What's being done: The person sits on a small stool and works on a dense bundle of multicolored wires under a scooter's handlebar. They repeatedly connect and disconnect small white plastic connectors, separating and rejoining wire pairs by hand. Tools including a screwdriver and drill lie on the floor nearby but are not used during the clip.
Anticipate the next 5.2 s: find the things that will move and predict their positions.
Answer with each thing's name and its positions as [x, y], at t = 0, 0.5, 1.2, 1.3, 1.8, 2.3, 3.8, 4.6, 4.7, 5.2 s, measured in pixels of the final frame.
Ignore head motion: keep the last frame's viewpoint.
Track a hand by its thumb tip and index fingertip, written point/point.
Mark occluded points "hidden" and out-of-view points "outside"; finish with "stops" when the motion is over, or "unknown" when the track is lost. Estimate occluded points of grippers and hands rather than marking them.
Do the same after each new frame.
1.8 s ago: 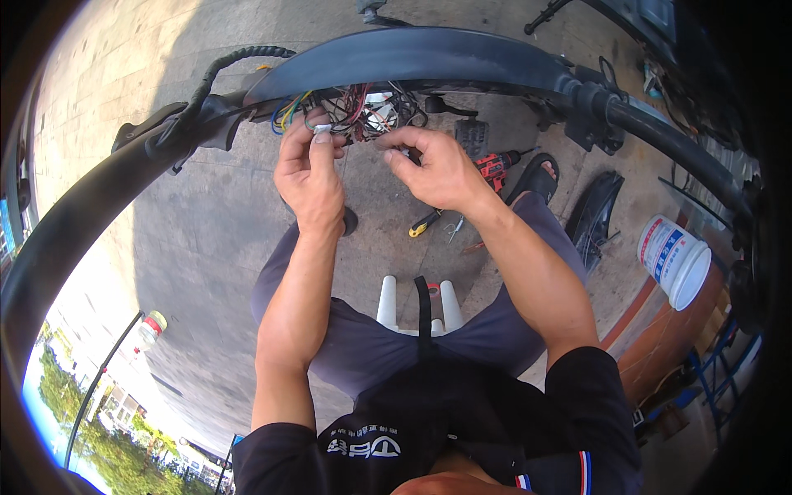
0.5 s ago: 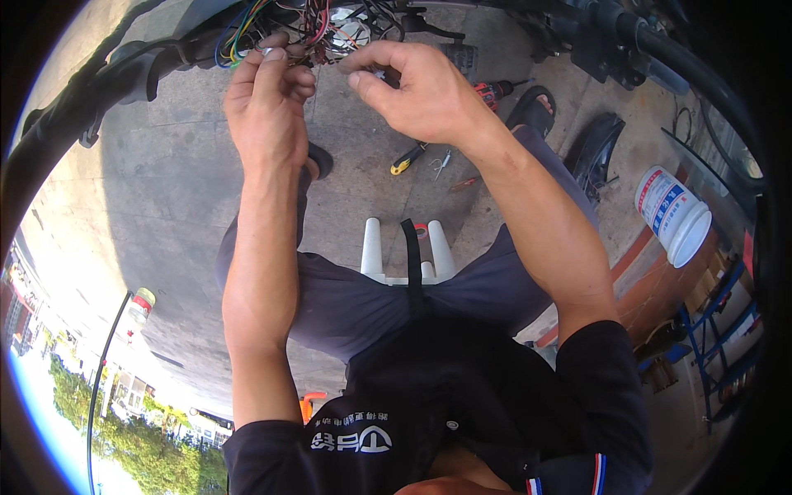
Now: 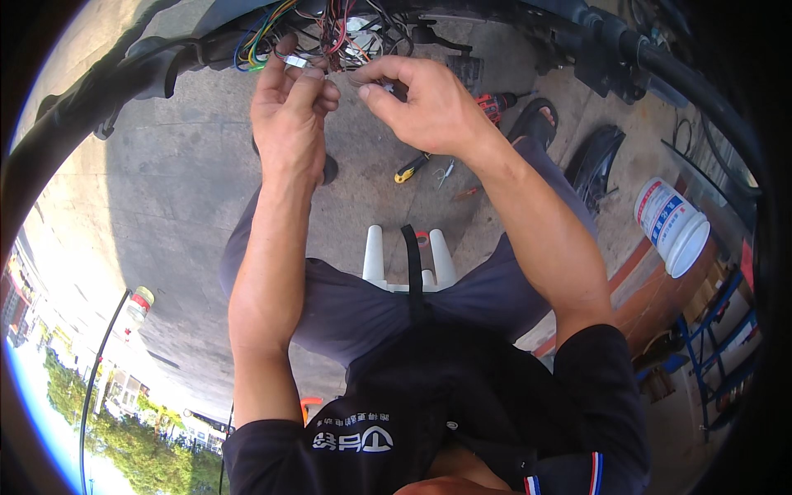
small white wire connector: [296, 61] [287, 61] [295, 62] [295, 62] [281, 55] [286, 51] [299, 59] stops
left hand: [316, 69]/[297, 43] [306, 71]/[283, 41] [303, 68]/[298, 50] [301, 69]/[299, 52] [281, 67]/[280, 50] [278, 65]/[282, 54] [291, 72]/[295, 60] [296, 64]/[299, 57] stops

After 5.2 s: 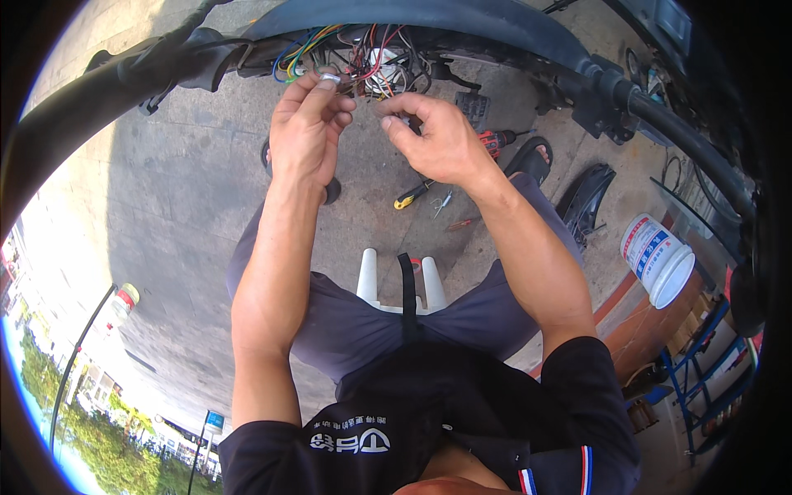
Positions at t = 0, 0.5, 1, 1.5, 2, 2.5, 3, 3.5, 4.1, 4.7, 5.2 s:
small white wire connector: [330, 78] [322, 74] [321, 71] [323, 70] [325, 57] [328, 48] [321, 42] [319, 58] [316, 30] stops
left hand: [327, 83]/[327, 76] [317, 80]/[317, 73] [314, 75]/[317, 68] [319, 72]/[320, 69] [321, 74]/[317, 59] [338, 77]/[314, 52] [341, 76]/[311, 40] [341, 78]/[306, 48] [330, 51]/[313, 30] stops
right hand: [389, 122]/[385, 109] [388, 121]/[385, 108] [390, 121]/[385, 107] [390, 124]/[384, 110] [397, 112]/[388, 102] [414, 83]/[398, 78] [404, 88]/[391, 83] [398, 99]/[386, 92] [413, 70]/[401, 64] [414, 55]/[397, 52] [411, 57]/[400, 50]

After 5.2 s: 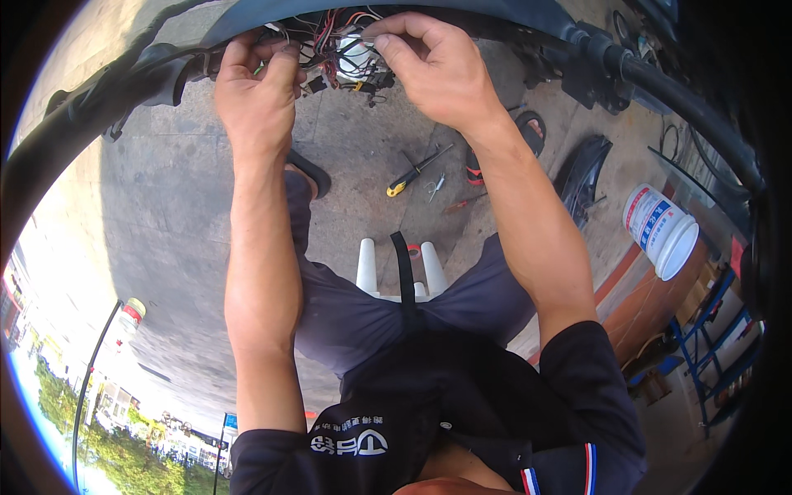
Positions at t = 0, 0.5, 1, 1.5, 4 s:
small white wire connector: [272, 27] [291, 29] [292, 31] [285, 34] [301, 55]
left hand: [294, 44]/[275, 24] [314, 50]/[286, 25] [315, 51]/[287, 25] [302, 57]/[280, 32] [303, 74]/[292, 67]
right hand: [378, 40]/[367, 34] [396, 45]/[383, 42] [385, 53]/[368, 60] [380, 59]/[370, 55] unknown

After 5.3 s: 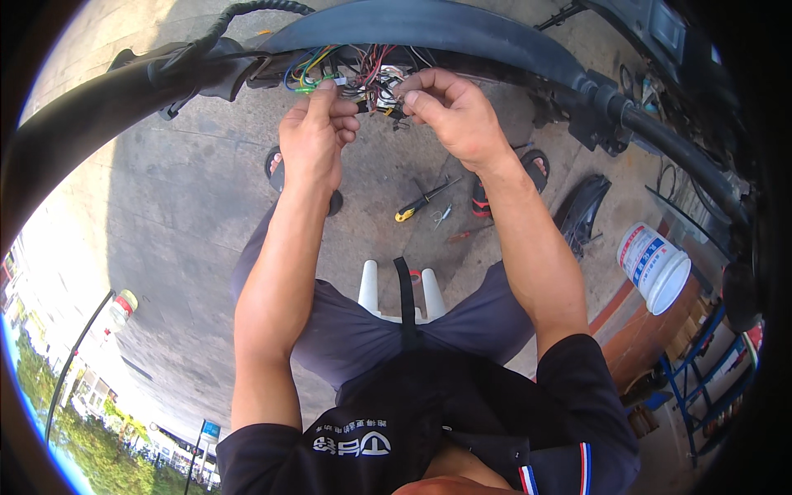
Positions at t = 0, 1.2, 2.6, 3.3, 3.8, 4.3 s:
small white wire connector: [339, 82] [324, 77] [339, 84] [350, 80] [345, 83] [338, 88]
left hand: [328, 84]/[340, 97] [315, 77]/[319, 76] [336, 84]/[333, 73] [356, 87]/[345, 71] [350, 92]/[343, 74] [341, 96]/[336, 86]
right hand: [407, 97]/[399, 92] [406, 110]/[401, 102] [410, 151]/[408, 119] [407, 143]/[404, 116] [415, 148]/[411, 117] [419, 124]/[413, 102]

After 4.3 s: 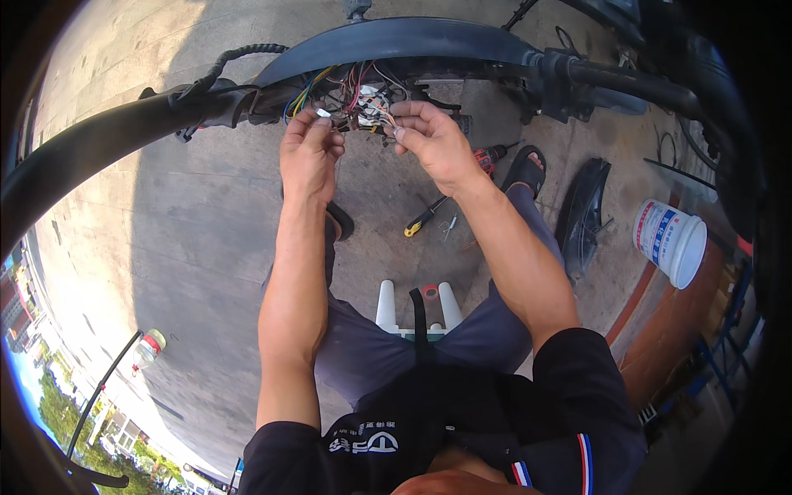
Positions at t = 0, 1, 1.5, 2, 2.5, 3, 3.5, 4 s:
right hand: [397, 131]/[389, 114] [416, 123]/[403, 102] [419, 120]/[403, 102] [416, 121]/[400, 107] [415, 128]/[399, 110] [416, 126]/[402, 105] [415, 134]/[401, 110] [412, 137]/[401, 114]

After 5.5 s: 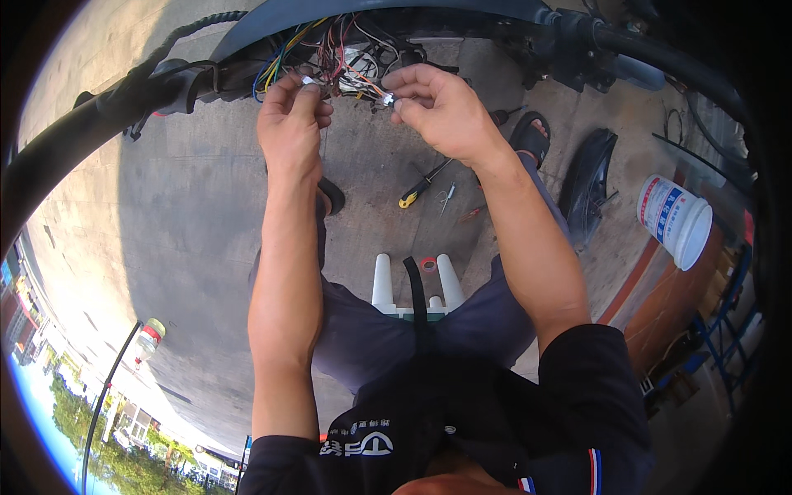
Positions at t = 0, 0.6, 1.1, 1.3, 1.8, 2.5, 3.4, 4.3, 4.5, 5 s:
left hand: [313, 84]/[308, 76] [309, 86]/[303, 75] [312, 89]/[305, 72] [312, 88]/[305, 74] [312, 89]/[307, 76] [297, 88]/[305, 77] [300, 86]/[300, 79] [291, 84]/[298, 81] [292, 85]/[297, 80] [296, 90]/[297, 80]

